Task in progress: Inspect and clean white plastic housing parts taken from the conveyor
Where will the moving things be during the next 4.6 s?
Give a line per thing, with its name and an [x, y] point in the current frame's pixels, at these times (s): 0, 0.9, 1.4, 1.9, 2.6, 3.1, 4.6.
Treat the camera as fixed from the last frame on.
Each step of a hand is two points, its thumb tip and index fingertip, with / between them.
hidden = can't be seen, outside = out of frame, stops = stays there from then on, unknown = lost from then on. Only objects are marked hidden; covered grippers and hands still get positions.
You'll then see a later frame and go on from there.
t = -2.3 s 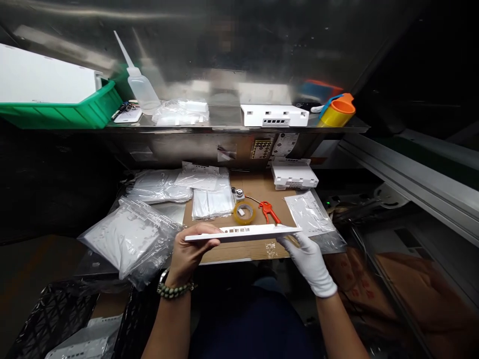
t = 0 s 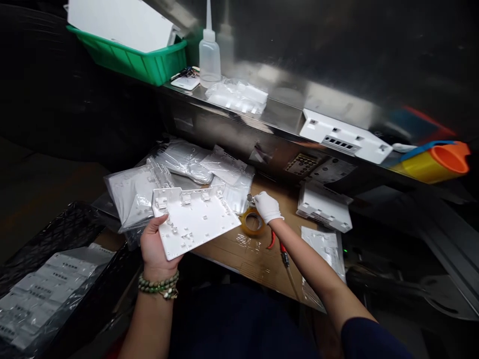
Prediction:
white plastic housing: [195, 219] [224, 202] [226, 200] [210, 199] [206, 204] [201, 221] [220, 227]
small white wipe: [253, 199] [205, 243] [217, 237] [286, 207] [265, 215] [270, 191] [254, 212]
left hand: [170, 215]/[176, 200] [203, 188]/[209, 175] [201, 187]/[216, 178] [158, 188]/[176, 176] [153, 194]/[174, 177] [154, 209]/[170, 190] [196, 213]/[197, 198]
right hand: [255, 199]/[257, 201] [210, 243]/[206, 240] [218, 241]/[215, 239] [284, 212]/[284, 207] [270, 219]/[269, 217] [273, 196]/[273, 193] [256, 211]/[256, 211]

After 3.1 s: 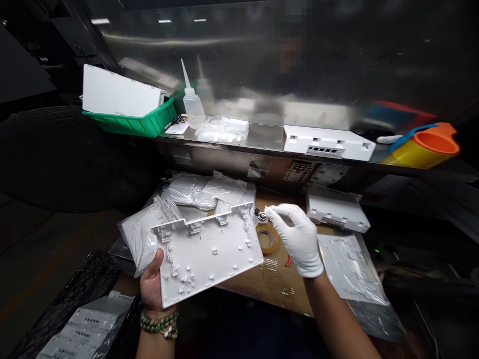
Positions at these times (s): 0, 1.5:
white plastic housing: [208, 252] [228, 254]
small white wipe: [267, 210] [262, 230]
left hand: [163, 250]/[175, 229] [202, 245]/[202, 229]
right hand: [270, 215]/[270, 212] [263, 229]/[263, 229]

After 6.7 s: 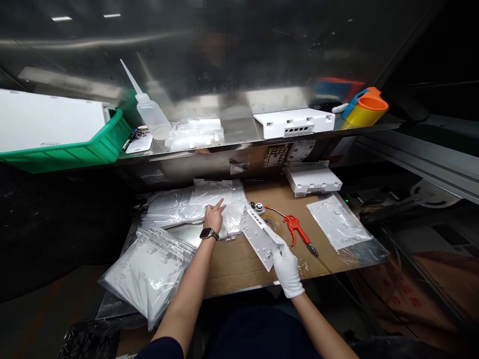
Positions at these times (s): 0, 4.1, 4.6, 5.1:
white plastic housing: hidden outside [360, 224] [331, 228]
left hand: [221, 215]/[229, 207] [368, 194]/[388, 196] [294, 204]/[314, 199] [266, 219]/[287, 209]

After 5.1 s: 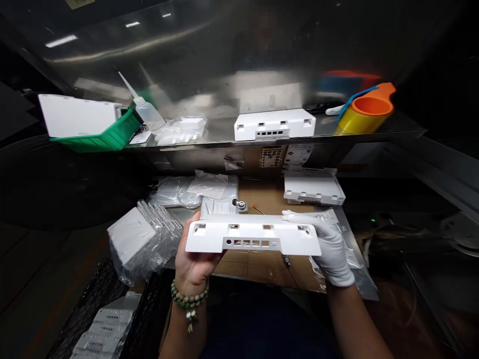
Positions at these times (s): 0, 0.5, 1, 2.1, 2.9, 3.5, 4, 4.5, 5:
white plastic housing: [252, 236] [244, 218] [240, 226] [238, 226] [238, 237] [213, 260] [185, 233] [189, 224] [189, 224]
small white wipe: hidden hidden hidden hidden hidden hidden hidden [186, 220] [186, 232]
left hand: [200, 215]/[216, 210] [194, 234]/[209, 213] [178, 265]/[201, 234] [186, 222]/[195, 210] [201, 243]/[202, 241] [187, 263]/[200, 256] [160, 257]/[170, 244] [164, 244]/[170, 230] [167, 244]/[169, 229]
right hand: [290, 233]/[292, 219] [295, 215]/[291, 202] [297, 239]/[295, 220] [283, 245]/[284, 227] [283, 237]/[283, 228] [242, 254]/[236, 249] [231, 219]/[237, 222] [189, 229]/[186, 222] [192, 232]/[186, 229]

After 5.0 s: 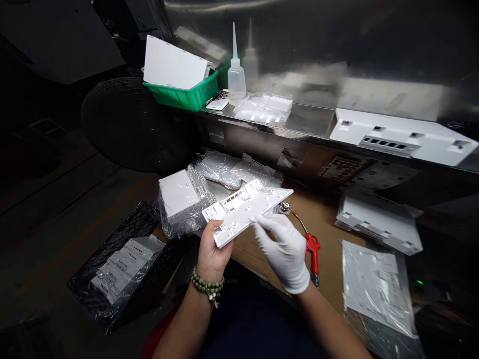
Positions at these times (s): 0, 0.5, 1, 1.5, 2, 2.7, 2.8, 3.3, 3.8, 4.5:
white plastic housing: [245, 209] [237, 212] [229, 211] [233, 210] [234, 214] [227, 206] [224, 206] [233, 211] [238, 212] [224, 217]
small white wipe: [255, 220] [265, 209] [283, 206] [249, 216] [251, 217] [269, 210] [254, 226] [230, 251] [219, 258] [293, 224]
left hand: [225, 221]/[223, 205] [216, 224]/[215, 208] [207, 224]/[208, 211] [210, 224]/[211, 210] [213, 227]/[215, 210] [208, 216]/[205, 202] [205, 212]/[210, 199] [208, 206]/[221, 195] [212, 206]/[231, 197] [185, 218]/[200, 203]
right hand: [261, 223]/[257, 217] [271, 213]/[270, 207] [281, 202]/[284, 208] [256, 217]/[257, 213] [251, 224]/[249, 221] [269, 218]/[269, 213] [259, 230]/[257, 222] [232, 257]/[227, 253] [230, 262]/[223, 256] [297, 227]/[295, 223]

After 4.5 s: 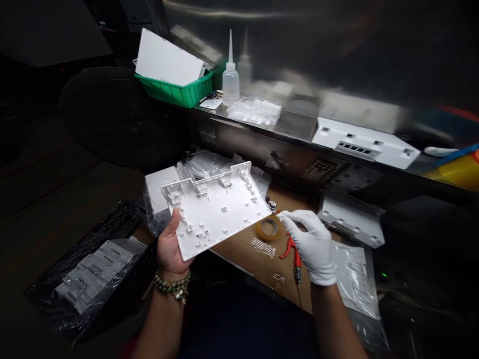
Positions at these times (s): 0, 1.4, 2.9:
white plastic housing: [216, 210] [226, 232] [222, 237]
small white wipe: [280, 215] [243, 205] hidden
left hand: [177, 210]/[192, 197] [225, 229]/[220, 208] [172, 227]/[202, 214]
right hand: [284, 218]/[282, 215] [251, 211]/[251, 205] unknown

